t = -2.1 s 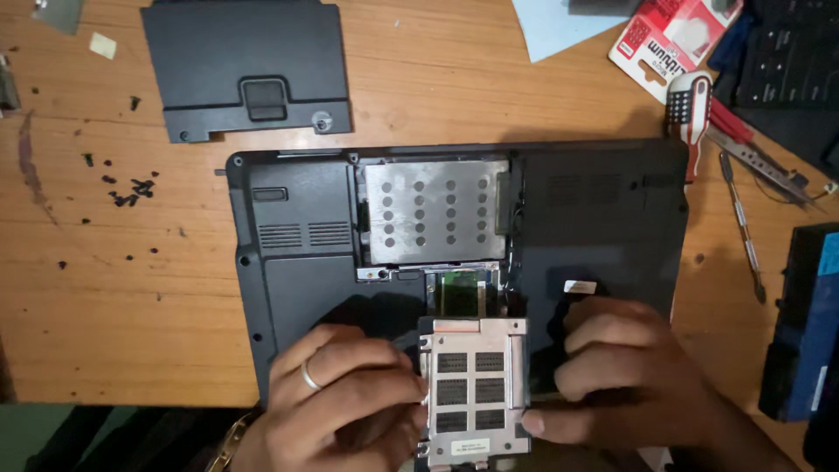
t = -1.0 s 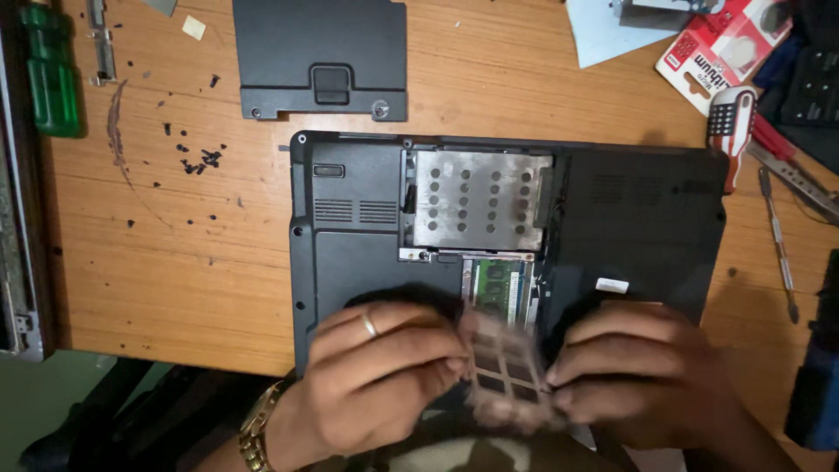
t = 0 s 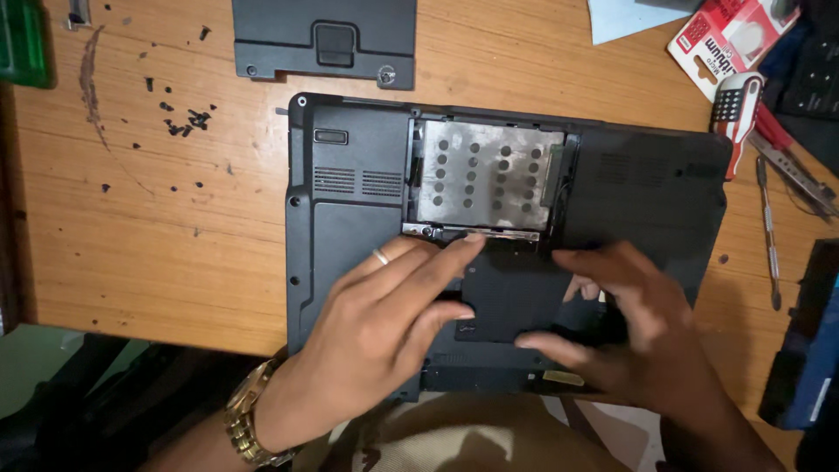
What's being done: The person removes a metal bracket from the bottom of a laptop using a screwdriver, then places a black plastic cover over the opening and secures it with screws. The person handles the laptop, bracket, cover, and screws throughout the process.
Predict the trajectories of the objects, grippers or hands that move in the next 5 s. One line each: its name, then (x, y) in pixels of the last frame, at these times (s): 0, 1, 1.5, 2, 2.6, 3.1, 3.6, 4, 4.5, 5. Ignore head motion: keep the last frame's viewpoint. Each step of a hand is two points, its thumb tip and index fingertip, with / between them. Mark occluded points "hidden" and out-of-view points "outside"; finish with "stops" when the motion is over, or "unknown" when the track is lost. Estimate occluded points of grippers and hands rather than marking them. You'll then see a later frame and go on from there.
small vented cover with metal lining: (509, 291) (496, 296) (497, 300) (498, 295) (502, 279) (498, 275) (493, 268) (492, 269) (507, 277) (507, 277)
left hand: (468, 317)/(476, 234) (473, 321)/(481, 235) (469, 328)/(473, 235) (461, 363)/(473, 236) (503, 323)/(485, 211) (474, 338)/(451, 254) (462, 355)/(451, 277) (462, 351)/(451, 269) (466, 353)/(457, 278) (457, 356)/(456, 312)
right hand: (526, 341)/(563, 254) (509, 350)/(549, 244) (509, 349)/(541, 247) (518, 359)/(548, 236) (524, 338)/(520, 253) (512, 330)/(510, 252) (470, 308)/(470, 231) (481, 291)/(500, 217) (504, 270)/(501, 221) (527, 298)/(521, 251)

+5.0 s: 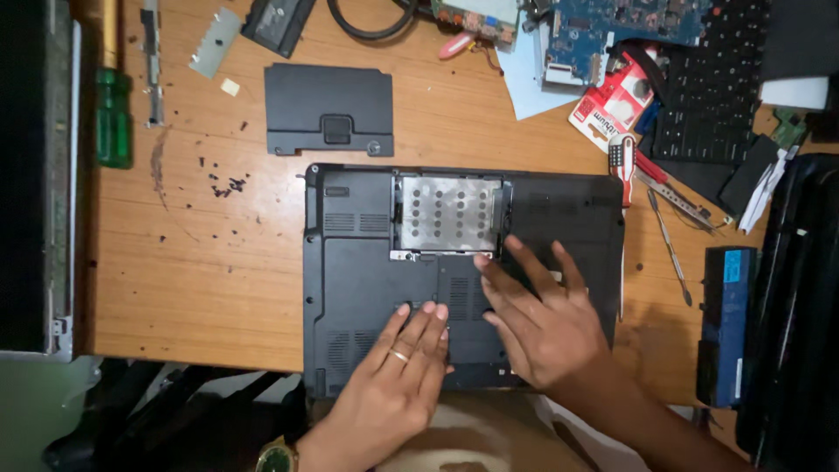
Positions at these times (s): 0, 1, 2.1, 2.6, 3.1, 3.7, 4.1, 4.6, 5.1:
red and white screwdriver: (623, 170) (643, 180) (581, 299) (531, 310) (524, 316) (540, 307) (532, 341) (523, 382) (524, 373)
left hand: (444, 371)/(439, 332) (417, 297)/(418, 259) (461, 283)/(487, 273) (462, 287)/(493, 283) (470, 300)/(480, 286) (445, 294)/(480, 286) (442, 295)/(475, 286) (466, 357)/(471, 352) (453, 352)/(468, 347)
right hand: (495, 318)/(485, 280) (649, 208)/(659, 165) (552, 323)/(598, 285) (556, 366)/(566, 282) (553, 407)/(582, 295) (587, 414)/(524, 321) (548, 369)/(557, 322) (523, 435)/(559, 381) (555, 427)/(535, 375)

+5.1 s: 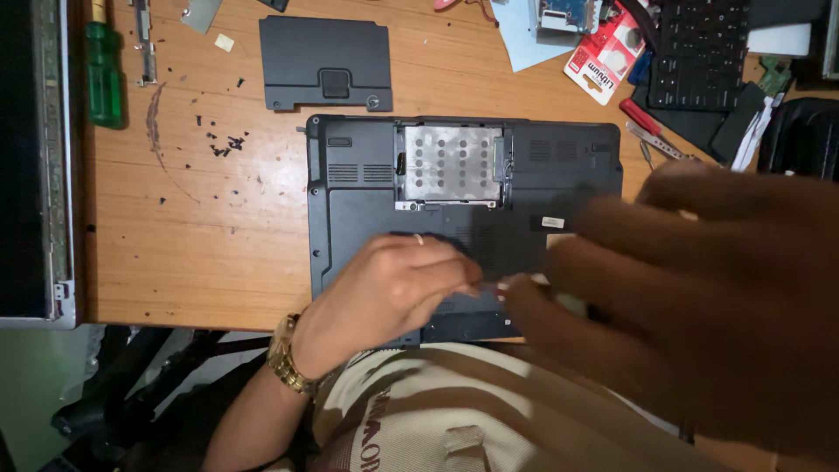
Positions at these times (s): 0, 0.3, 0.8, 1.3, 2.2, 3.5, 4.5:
wide black plastic cover: (326, 64) (326, 64) (326, 64) (326, 64) (326, 64) (326, 64) (475, 106)
red and white screwdriver: (531, 288) (528, 323) (511, 310) (511, 307) (503, 306) (581, 292) (687, 250)
left hand: (456, 289)/(471, 282) (453, 289)/(480, 280) (454, 294)/(482, 278) (457, 304)/(476, 275) (445, 311)/(475, 286) (265, 87)/(225, 96) (399, 143)/(390, 132)
right hand: (564, 337)/(542, 286) (544, 394)/(554, 302) (540, 421)/(542, 339) (569, 405)/(536, 320) (529, 356)/(544, 316) (614, 328)/(620, 271) (571, 191)/(585, 71)

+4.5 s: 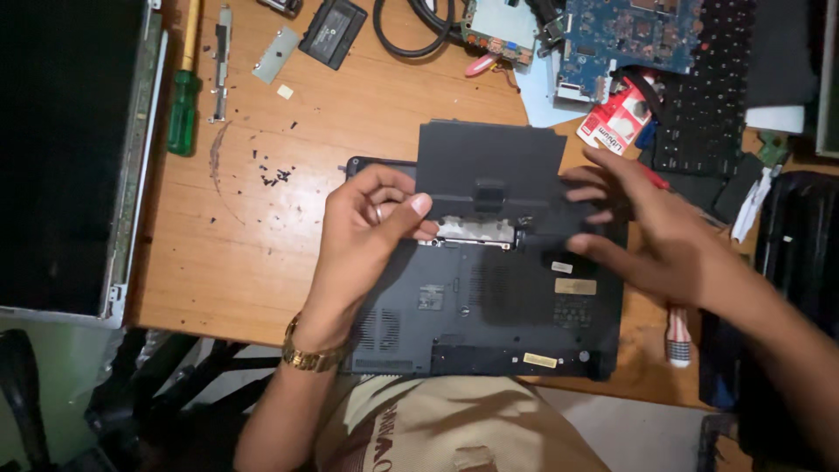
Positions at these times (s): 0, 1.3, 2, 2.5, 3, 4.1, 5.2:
wide black plastic cover: (489, 173) (480, 219) (478, 217) (480, 219) (478, 221) (478, 209) (475, 206)
left hand: (422, 200)/(415, 191) (432, 232)/(418, 220) (434, 248)/(420, 213) (438, 240)/(433, 168) (431, 219)/(430, 173) (424, 250)/(412, 208) (431, 263)/(416, 205)
right hand: (571, 251)/(582, 151) (522, 258)/(528, 180) (522, 261)/(532, 176) (524, 239)/(521, 180) (526, 237)/(521, 179) (427, 183)/(455, 165) (418, 161)/(460, 153)

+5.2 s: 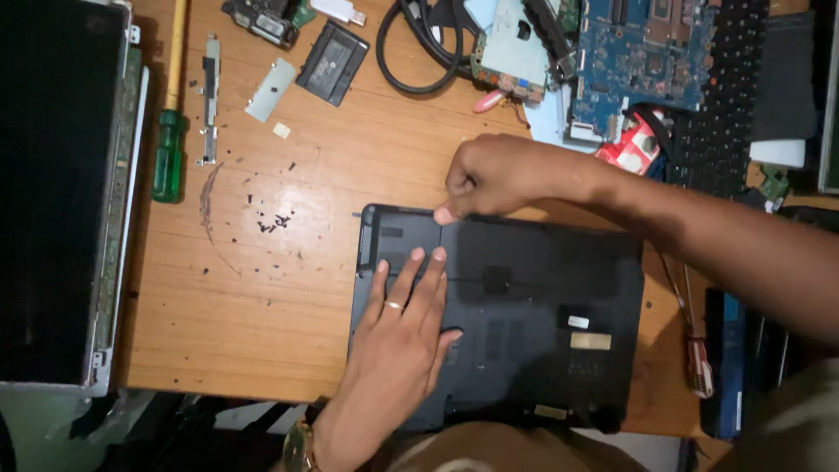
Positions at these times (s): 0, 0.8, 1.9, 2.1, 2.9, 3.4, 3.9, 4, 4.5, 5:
wide black plastic cover: (498, 261) (501, 256) (514, 278) (517, 280) (506, 281) (507, 289) (502, 290) (501, 291) (513, 295) (510, 291)
left hand: (459, 336)/(443, 274) (486, 361)/(445, 277) (483, 319)/(480, 248) (477, 306)/(479, 240) (461, 230)/(458, 239) (462, 231)/(456, 241) (467, 234)/(454, 242) (465, 231)/(452, 238) (477, 240)/(465, 247) (478, 233)/(466, 244)
right hand: (443, 224)/(486, 213) (485, 228)/(493, 209) (521, 254)/(522, 232) (524, 260)/(526, 238) (521, 239)/(511, 245) (492, 329)/(490, 248) (483, 326)/(482, 259) (481, 324)/(480, 260) (486, 299)/(502, 248) (508, 243)/(512, 246)

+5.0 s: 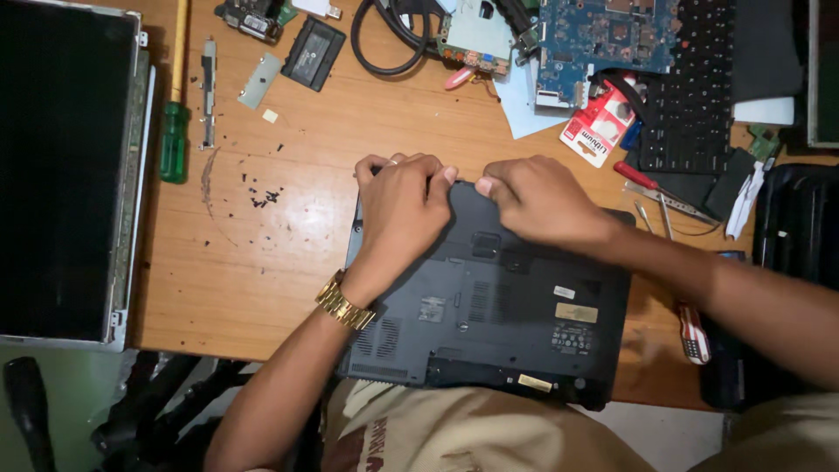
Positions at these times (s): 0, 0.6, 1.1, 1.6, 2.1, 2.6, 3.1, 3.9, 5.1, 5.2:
red and white screwdriver: (688, 320) (688, 320) (688, 320) (688, 320) (688, 320) (704, 313) (739, 241) (486, 254) (507, 274) (497, 272)
left hand: (452, 169)/(444, 184) (450, 171)/(448, 177) (456, 309)/(411, 206) (457, 306)/(413, 209) (458, 308)/(411, 213) (458, 310)/(399, 224) (412, 259)/(414, 236) (444, 278)/(441, 264) (448, 285)/(430, 267) (450, 288)/(447, 267)
right hand: (484, 183)/(490, 191) (464, 193)/(474, 189) (463, 184)/(464, 190) (464, 185)/(469, 193) (532, 169)/(534, 158) (700, 344)/(735, 345) (649, 247)/(657, 212) (520, 266)/(467, 222) (463, 294)/(454, 278) (467, 285)/(443, 274)

